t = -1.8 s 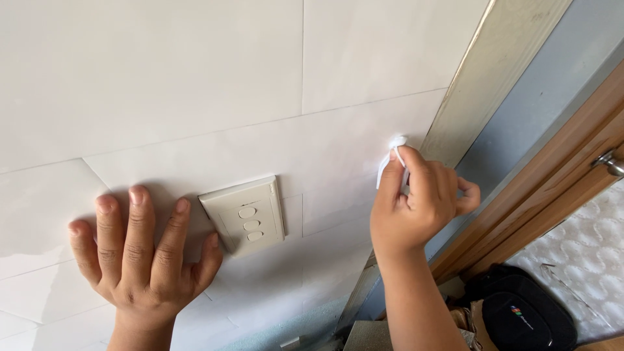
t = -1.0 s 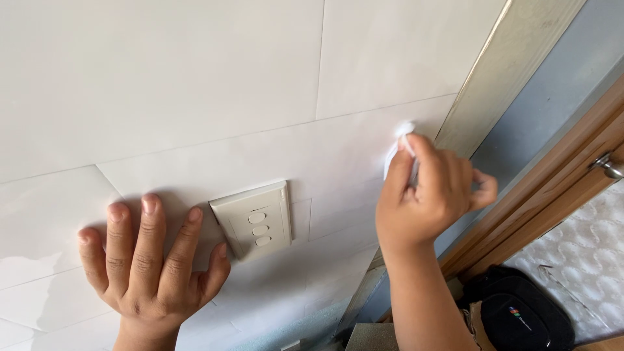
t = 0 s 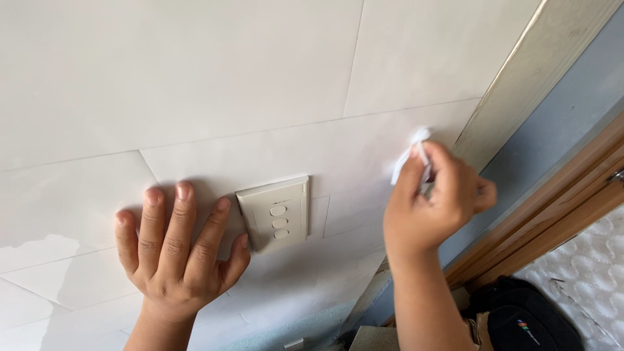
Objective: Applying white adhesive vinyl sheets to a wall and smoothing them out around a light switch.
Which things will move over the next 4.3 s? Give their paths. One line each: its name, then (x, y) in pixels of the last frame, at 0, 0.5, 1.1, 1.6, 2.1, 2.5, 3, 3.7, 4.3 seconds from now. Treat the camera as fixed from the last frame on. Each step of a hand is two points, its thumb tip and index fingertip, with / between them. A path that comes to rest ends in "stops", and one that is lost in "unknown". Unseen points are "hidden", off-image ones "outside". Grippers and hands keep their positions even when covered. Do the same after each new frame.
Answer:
folded white tissue: (413, 150) (421, 152) (444, 214) (413, 253) (371, 265) (364, 257) (352, 269) (355, 259) (356, 254)
left hand: (241, 240)/(222, 203) (238, 241)/(220, 205) (242, 252)/(227, 212) (247, 249)/(233, 216) (240, 270)/(233, 236) (178, 311)/(169, 292) (198, 305)/(174, 280) (199, 302)/(177, 278) (201, 300)/(179, 274)
right hand: (423, 153)/(419, 154) (429, 152)/(425, 151) (418, 186)/(420, 180) (365, 215)/(361, 217) (344, 230)/(337, 234) (343, 225)/(335, 227) (341, 239)/(332, 242) (342, 238)/(336, 238) (342, 236)/(336, 235)

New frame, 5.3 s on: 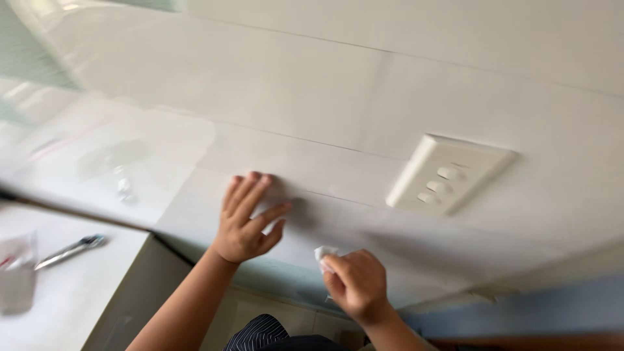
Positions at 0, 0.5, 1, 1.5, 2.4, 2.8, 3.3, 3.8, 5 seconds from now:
folded white tissue: (325, 256) (169, 286) (57, 275) (12, 266) (12, 266) (12, 266) hidden hidden hidden
small crumpled white paper wad: hidden outside outside outside (51, 226) (153, 194) (402, 233) (441, 193) (420, 197)
left hand: (282, 220)/(287, 205) (149, 296)/(151, 282) (36, 320)/(34, 309) (44, 292)/(42, 284) (101, 238)/(101, 228) (173, 198)/(178, 194) (300, 190)/(297, 159) (319, 179)/(315, 147) (318, 176)/(314, 145)
right hand: (329, 268)/(329, 260) (203, 271)/(205, 271) (111, 267)/(117, 260) (118, 263)/(123, 262) (123, 231)/(128, 235) (229, 218)/(233, 213) (410, 243)/(419, 238) (437, 192)/(444, 187) (419, 203)/(419, 199)

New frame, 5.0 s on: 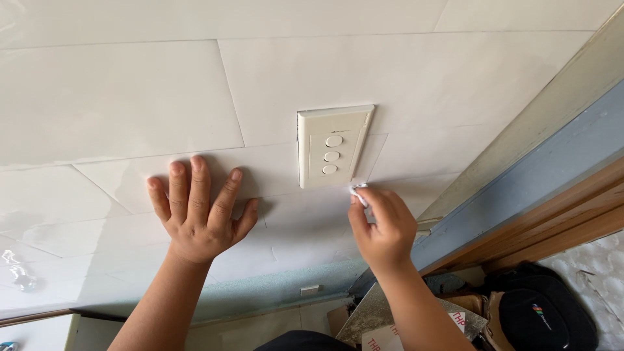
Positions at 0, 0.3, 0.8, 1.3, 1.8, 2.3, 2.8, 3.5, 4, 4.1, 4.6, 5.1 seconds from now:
small crumpled white paper wad: (358, 191) (363, 184) (360, 187) (362, 184) (360, 185) (356, 189) (357, 189) (371, 184) (357, 185) (354, 196) (512, 109) outside
left hand: (257, 199)/(241, 171) (257, 199)/(241, 171) (257, 199)/(243, 171) (258, 198)/(244, 170) (256, 197)/(243, 170) (256, 198)/(243, 171) (255, 200)/(243, 172) (255, 196)/(243, 169) (255, 196)/(242, 168) (255, 198)/(242, 170) (236, 190)/(210, 144) (242, 166)/(173, 89)
right hand: (360, 192)/(359, 189) (362, 182)/(360, 179) (361, 186)/(359, 181) (363, 183)/(361, 179) (360, 183)/(358, 179) (353, 184)/(356, 184) (360, 187)/(357, 187) (370, 179)/(368, 180) (358, 186)/(355, 185) (355, 193)/(354, 193) (498, 119)/(541, 100) outside

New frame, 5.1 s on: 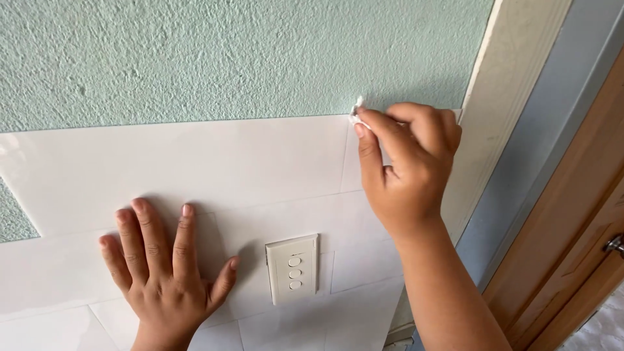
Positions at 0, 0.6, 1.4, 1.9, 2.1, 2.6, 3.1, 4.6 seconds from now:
small crumpled white paper wad: (358, 113) (348, 173) (370, 154) (385, 101) (436, 101) (482, 108) (397, 131) (374, 161)
left hand: (239, 260)/(186, 207) (218, 253)/(176, 202) (203, 250)/(177, 204) (218, 247)/(185, 204) stops
right hand: (365, 121)/(361, 114) (358, 183)/(355, 176) (376, 160)/(371, 159) (404, 105)/(385, 104) (450, 107)/(431, 102) (486, 115)/(481, 111) (415, 139)/(400, 134) (392, 167)/(379, 171)

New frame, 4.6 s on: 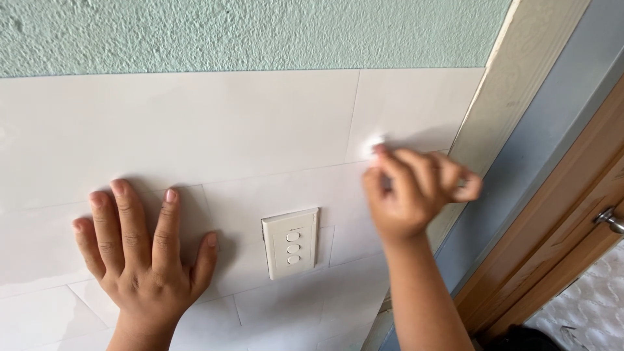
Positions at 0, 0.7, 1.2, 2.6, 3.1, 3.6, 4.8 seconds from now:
small crumpled white paper wad: (375, 146) (340, 171) (356, 178) (432, 181) (379, 235) (366, 218) (347, 230)
left hand: (211, 239)/(169, 193) (211, 235)/(169, 190) (209, 239)/(168, 192) (214, 234)/(169, 187) (216, 232)/(168, 185) (216, 234)/(170, 187) (219, 251)/(171, 209)
right hand: (394, 153)/(380, 157) (356, 171)/(347, 175) (367, 186)/(362, 189) (435, 185)/(445, 178) (384, 236)/(381, 237) (370, 224)/(368, 223) (351, 236)/(348, 238)

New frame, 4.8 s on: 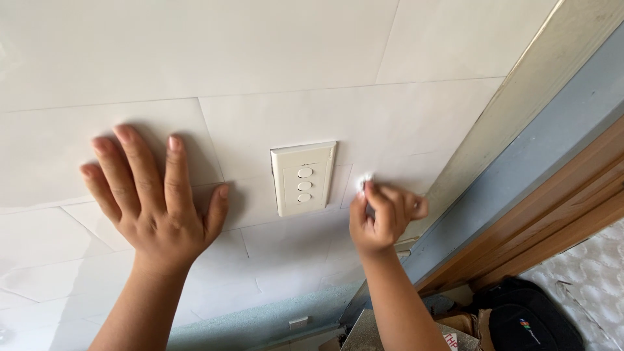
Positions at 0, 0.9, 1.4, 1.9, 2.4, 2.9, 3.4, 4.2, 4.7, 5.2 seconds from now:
small crumpled white paper wad: (364, 182) (351, 186) (335, 212) (399, 182) (450, 146) (405, 210) (457, 107) (483, 38) (366, 6) (479, 29)
left hand: (224, 189)/(172, 138) (225, 194)/(176, 148) (229, 194)/(179, 149) (228, 193)/(174, 150) (224, 196)/(171, 151) (225, 207)/(178, 163) (222, 215)/(179, 173) (218, 220)/(177, 184) (219, 222)/(180, 187) (226, 221)/(185, 186)
right hand: (368, 188)/(364, 190) (355, 188)/(350, 188) (344, 214)/(340, 215) (400, 189)/(399, 190) (453, 159)/(453, 154) (403, 216)/(408, 213) (455, 119)/(462, 115) (480, 53)/(484, 49) (363, 21)/(371, 6) (477, 49)/(486, 34)

